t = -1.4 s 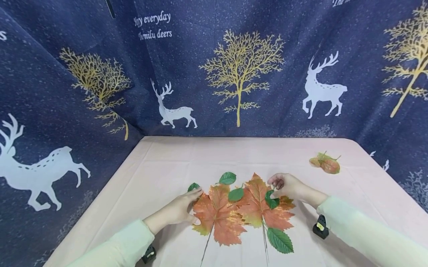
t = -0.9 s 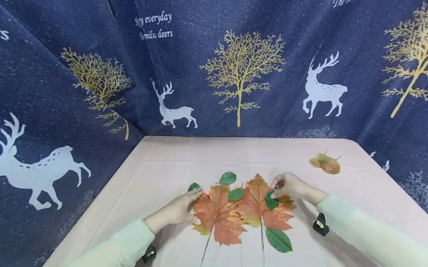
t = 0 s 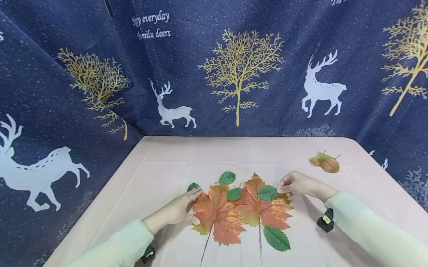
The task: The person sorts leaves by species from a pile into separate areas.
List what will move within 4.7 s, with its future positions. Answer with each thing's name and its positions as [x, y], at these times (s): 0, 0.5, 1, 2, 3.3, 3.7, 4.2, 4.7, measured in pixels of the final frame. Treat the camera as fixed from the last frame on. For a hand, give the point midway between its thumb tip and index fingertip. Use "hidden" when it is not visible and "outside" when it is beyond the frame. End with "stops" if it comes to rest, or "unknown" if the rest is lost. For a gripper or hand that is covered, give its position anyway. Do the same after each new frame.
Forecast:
small dark green leaf: [268, 194] [274, 177] [283, 163] [294, 159] stops
right hand: [279, 193] [286, 182] [293, 168] [302, 166] [291, 165] [281, 165] [265, 159] [244, 157]

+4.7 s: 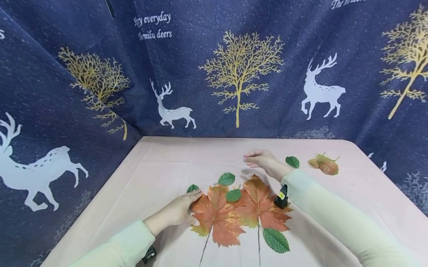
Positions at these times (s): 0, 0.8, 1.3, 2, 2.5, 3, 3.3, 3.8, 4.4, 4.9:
small veined green leaf: [226, 179] [226, 179] [227, 182] [227, 176] [240, 169] [252, 164] [258, 162] [276, 152] [286, 157] [286, 162]
right hand: [244, 158] [230, 166] [229, 179] [231, 173] [244, 168] [257, 164] [263, 162] [280, 155] [291, 160] [293, 162]

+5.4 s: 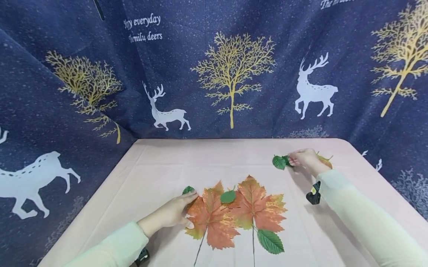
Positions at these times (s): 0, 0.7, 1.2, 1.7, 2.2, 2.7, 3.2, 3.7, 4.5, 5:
right hand: [289, 155] [277, 149] [266, 155] [264, 165] [269, 176] [272, 194] [275, 216] [274, 232] [274, 235] [272, 231]

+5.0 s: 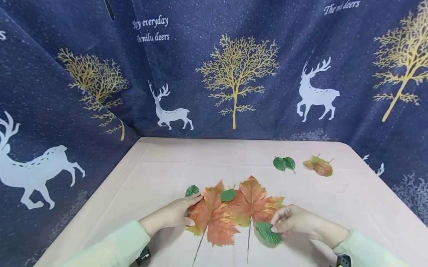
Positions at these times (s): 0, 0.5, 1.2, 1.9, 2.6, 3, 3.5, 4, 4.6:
larger serrated green leaf: [268, 233] [269, 232] [267, 226] [268, 216] [269, 200] [268, 194] [266, 189] [267, 189] [269, 179]
right hand: [272, 230] [273, 230] [271, 226] [272, 214] [273, 201] [271, 195] [269, 190] [272, 190] [274, 182]

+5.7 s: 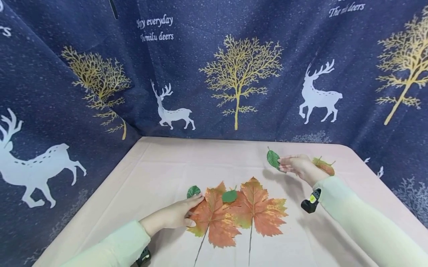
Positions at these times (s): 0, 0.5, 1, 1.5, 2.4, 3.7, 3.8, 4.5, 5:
right hand: [278, 162] [279, 162] [278, 163] [282, 162] [279, 159] [262, 157] [259, 159] [242, 174] [232, 182]

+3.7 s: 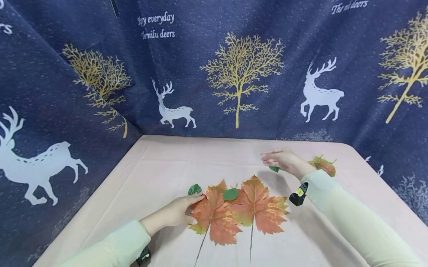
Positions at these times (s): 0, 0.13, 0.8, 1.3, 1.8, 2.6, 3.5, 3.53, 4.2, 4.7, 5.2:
right hand: [263, 156] [261, 157] [243, 172] [233, 181] [229, 191] [228, 193] [231, 197] [231, 197] [231, 196] [229, 194] [228, 190]

